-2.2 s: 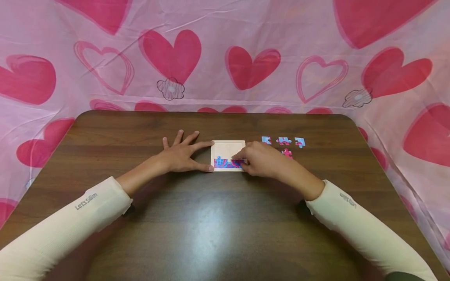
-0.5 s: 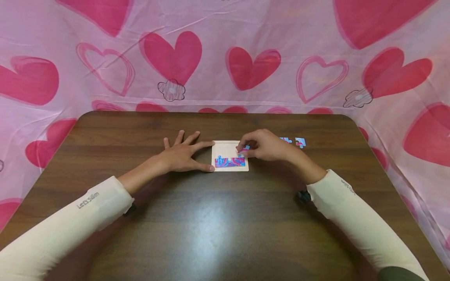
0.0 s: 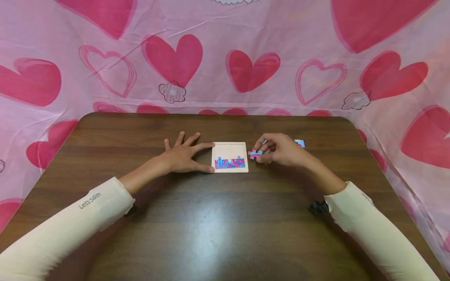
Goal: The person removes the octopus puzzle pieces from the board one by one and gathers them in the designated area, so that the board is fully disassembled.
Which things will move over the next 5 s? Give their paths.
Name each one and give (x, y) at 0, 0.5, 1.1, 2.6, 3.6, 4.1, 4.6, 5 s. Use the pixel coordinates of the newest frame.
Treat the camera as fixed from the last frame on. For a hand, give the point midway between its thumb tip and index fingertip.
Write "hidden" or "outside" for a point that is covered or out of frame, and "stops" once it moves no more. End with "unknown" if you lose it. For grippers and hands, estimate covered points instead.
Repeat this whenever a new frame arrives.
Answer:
pink and blue edge puzzle piece: (255, 155) (276, 155) (300, 156) stops
right hand: (257, 156) (278, 154) (306, 153) (251, 158) (243, 166) (229, 164) (222, 163) (222, 163)

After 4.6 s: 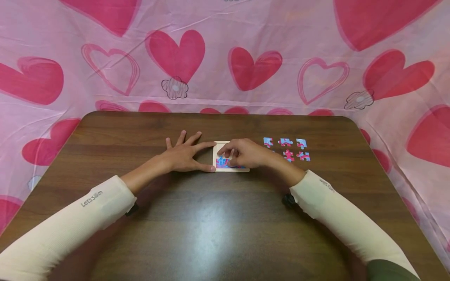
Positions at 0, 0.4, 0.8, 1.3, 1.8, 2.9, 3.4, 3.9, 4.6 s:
blue and purple corner puzzle piece: (221, 162) (221, 162) (221, 161) (221, 160) (221, 159) (255, 160) (273, 173) stops
right hand: (224, 161) (224, 162) (224, 161) (223, 160) (221, 158) (257, 159) (275, 169) (274, 164) (248, 161)

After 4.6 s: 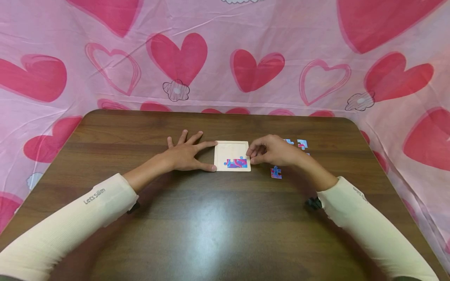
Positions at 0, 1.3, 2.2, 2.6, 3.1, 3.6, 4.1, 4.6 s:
blue and purple edge puzzle piece: (232, 163) (232, 163) (233, 163) (235, 160) (248, 162) (271, 162) (290, 169) (293, 172)
right hand: (250, 161) (235, 165) (235, 163) (236, 161) (250, 160) (275, 162) (294, 167) (297, 170)

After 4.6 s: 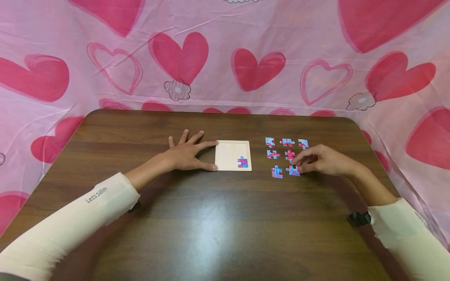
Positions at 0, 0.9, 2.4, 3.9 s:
right hand: (297, 169) (255, 163) (250, 161) unknown

